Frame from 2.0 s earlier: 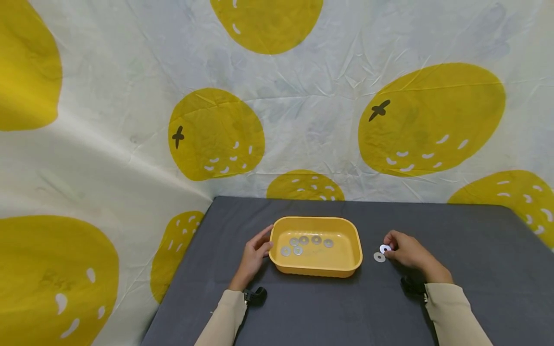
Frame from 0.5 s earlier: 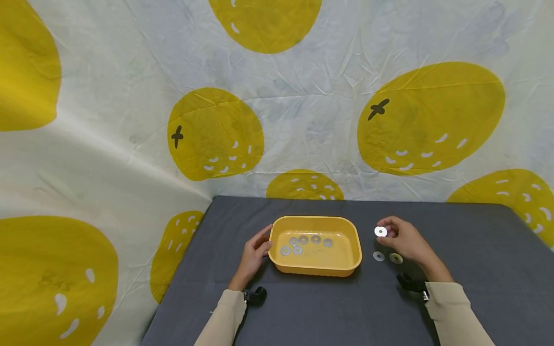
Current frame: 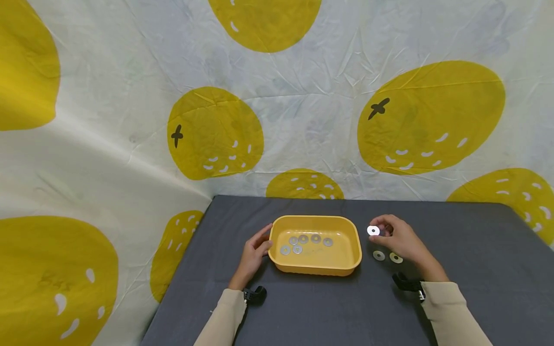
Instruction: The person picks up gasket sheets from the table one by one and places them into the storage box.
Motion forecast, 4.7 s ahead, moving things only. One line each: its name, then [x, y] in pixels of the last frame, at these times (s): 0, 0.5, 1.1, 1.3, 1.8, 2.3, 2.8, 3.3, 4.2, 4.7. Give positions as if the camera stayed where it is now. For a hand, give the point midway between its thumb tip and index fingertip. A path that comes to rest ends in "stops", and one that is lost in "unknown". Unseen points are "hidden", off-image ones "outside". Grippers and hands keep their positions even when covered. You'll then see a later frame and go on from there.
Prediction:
silver metal washer: [373, 231] [368, 230] [357, 234] [353, 235] [349, 235] [341, 237] [329, 237] [314, 239] [308, 244] [307, 244]
right hand: [377, 233] [372, 233] [361, 237] [358, 239] [353, 238] [345, 240] [332, 240] [317, 243] [312, 248] [312, 248]

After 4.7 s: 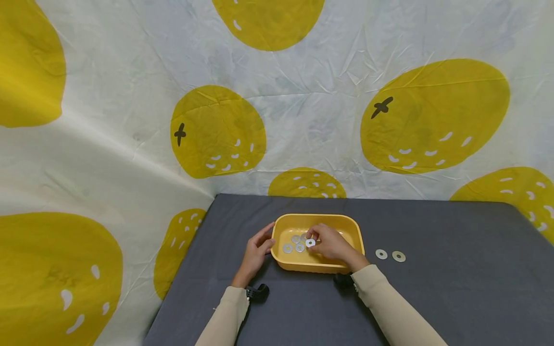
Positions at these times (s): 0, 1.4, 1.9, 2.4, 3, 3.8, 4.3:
silver metal washer: [398, 256] [398, 256] [398, 256] [398, 255] [400, 254] [397, 245] [394, 243]
right hand: [314, 247] [360, 223] [395, 239] [404, 257] [406, 257] [401, 251] [398, 248]

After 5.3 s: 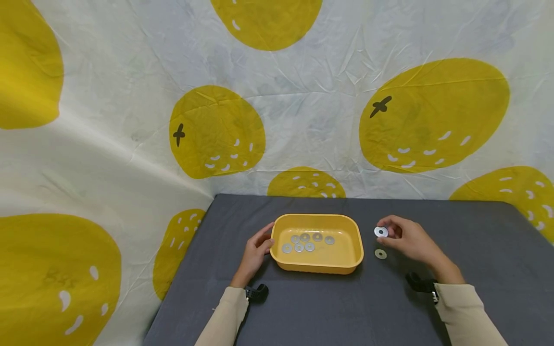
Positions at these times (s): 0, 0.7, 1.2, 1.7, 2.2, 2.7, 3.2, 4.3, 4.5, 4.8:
silver metal washer: [381, 232] [366, 231] [350, 233] [330, 235] [312, 240] [302, 244] [296, 248] [291, 253] [291, 252] [292, 257]
right hand: [385, 236] [370, 234] [354, 238] [334, 240] [316, 245] [305, 249] [300, 252] [294, 255] [294, 255] [297, 249]

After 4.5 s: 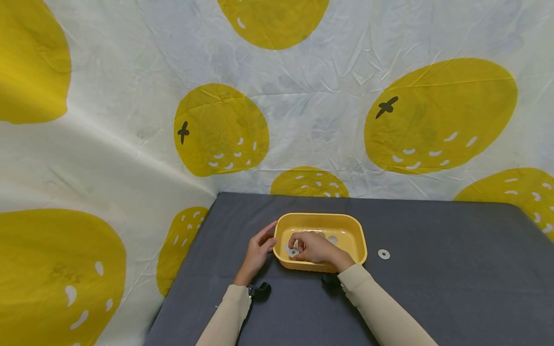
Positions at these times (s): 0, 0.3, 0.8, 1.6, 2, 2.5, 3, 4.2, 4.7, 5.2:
silver metal washer: [384, 254] [384, 254] [384, 254] [384, 254] [384, 253] [384, 254] [385, 253] [380, 240] [379, 234] [374, 229]
right hand: [296, 254] [299, 249] [341, 230] [387, 243] [390, 255] [391, 257] [391, 257] [384, 245] [383, 238] [378, 231]

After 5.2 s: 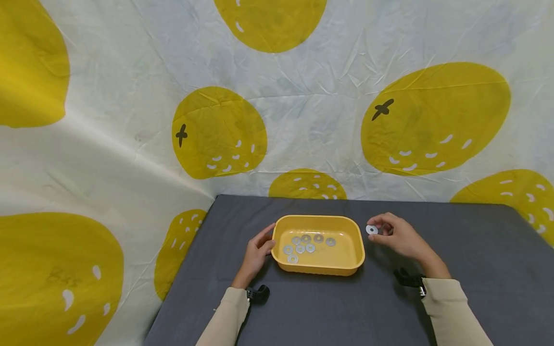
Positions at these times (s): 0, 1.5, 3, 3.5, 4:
silver metal washer: [371, 230] [338, 236] [313, 246] [308, 250] [305, 252]
right hand: [375, 232] [341, 241] [317, 251] [311, 255] [309, 256]

